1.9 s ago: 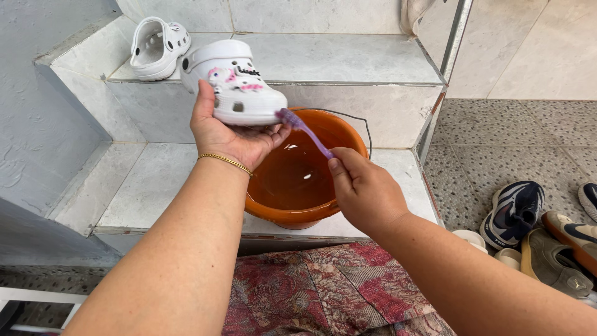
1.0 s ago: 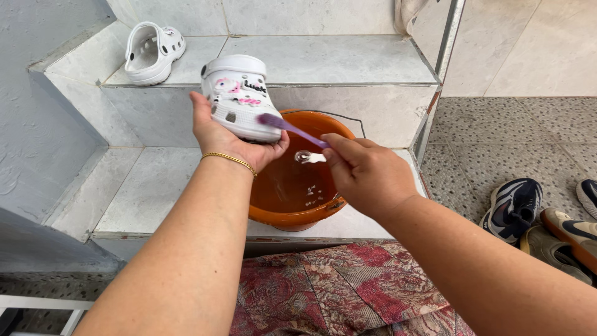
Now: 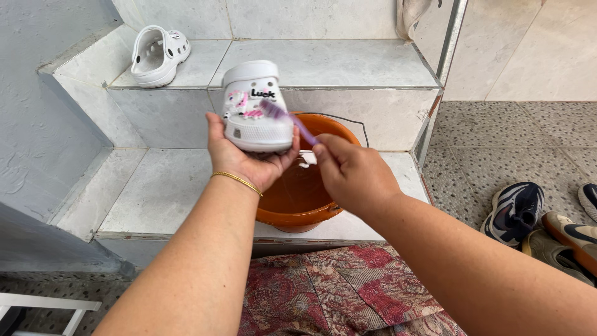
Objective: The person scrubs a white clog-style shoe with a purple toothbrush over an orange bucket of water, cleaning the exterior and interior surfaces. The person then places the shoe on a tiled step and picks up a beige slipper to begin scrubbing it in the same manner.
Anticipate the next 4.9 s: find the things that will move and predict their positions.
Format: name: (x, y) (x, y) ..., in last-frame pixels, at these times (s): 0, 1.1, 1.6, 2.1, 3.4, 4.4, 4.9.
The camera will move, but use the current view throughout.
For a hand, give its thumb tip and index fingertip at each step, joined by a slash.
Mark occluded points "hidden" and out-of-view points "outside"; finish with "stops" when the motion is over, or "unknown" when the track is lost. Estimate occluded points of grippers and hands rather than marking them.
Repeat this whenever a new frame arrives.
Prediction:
white clog with pink charms: (256, 106) (255, 106) (244, 93) (247, 93) (176, 39) (234, 77) (234, 77)
purple toothbrush: (297, 123) (287, 122) (294, 127) (346, 130) (288, 120) (354, 143) (355, 193)
left hand: (204, 117)/(263, 107) (245, 100)/(265, 107) (245, 103)/(228, 99) (288, 137)/(274, 105) (146, 43)/(152, 63) (322, 202)/(321, 201) (317, 208)/(314, 209)
right hand: (318, 149)/(318, 143) (309, 144)/(308, 142) (315, 148)/(321, 157) (314, 116)/(301, 118) (294, 148)/(314, 158) (365, 181)/(375, 174) (371, 220)/(375, 216)

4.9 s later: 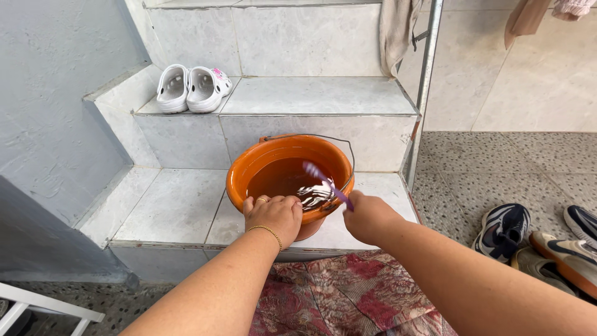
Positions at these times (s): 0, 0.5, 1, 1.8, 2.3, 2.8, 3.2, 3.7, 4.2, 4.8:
purple toothbrush: (331, 187) (323, 187) (336, 155) (435, 153) (428, 124) (329, 71) (313, 153) (315, 131) (267, 151) (250, 173)
beige buckled slipper: (450, 235) (450, 235) (450, 235) (450, 235) (373, 150) (288, 144) (270, 174) (264, 174) (245, 181) (242, 184)
left hand: (295, 202)/(295, 204) (289, 192)/(283, 188) (342, 187)/(322, 146) (341, 186)/(338, 171) (334, 192)/(304, 158) (308, 187)/(300, 150) (265, 169)/(269, 168) (267, 183)/(256, 169) (234, 191)/(231, 188) (236, 182)/(236, 180)
right hand: (347, 210)/(352, 207) (334, 205)/(345, 207) (338, 185)/(338, 191) (420, 158)/(411, 164) (416, 120)/(406, 125) (326, 68)/(314, 81) (326, 164)/(338, 173) (320, 149)/(326, 155) (281, 162)/(288, 172) (267, 171)/(281, 183)

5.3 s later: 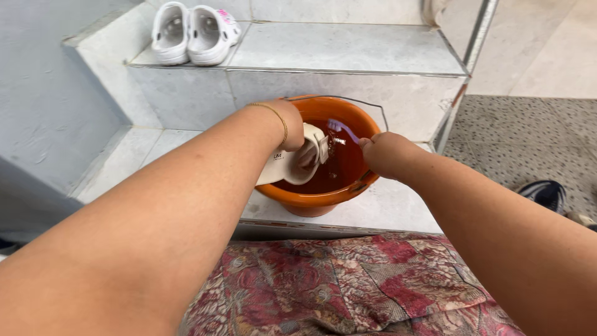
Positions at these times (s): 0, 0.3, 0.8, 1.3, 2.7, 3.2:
purple toothbrush: (350, 133) (338, 133) (315, 135) (319, 127) (340, 103) (366, 87)
beige buckled slipper: (294, 157) (308, 154) (306, 140) (308, 133) (304, 123) (310, 110)
left hand: (285, 146)/(283, 142) (295, 155)/(295, 153) (287, 138)/(286, 135) (282, 139)/(272, 90) (276, 139)/(266, 89) (281, 137)/(267, 83)
right hand: (360, 141)/(371, 152) (355, 141)/(366, 160) (345, 150)/(351, 157) (341, 144)/(348, 154) (351, 121)/(359, 133) (377, 99)/(382, 126)

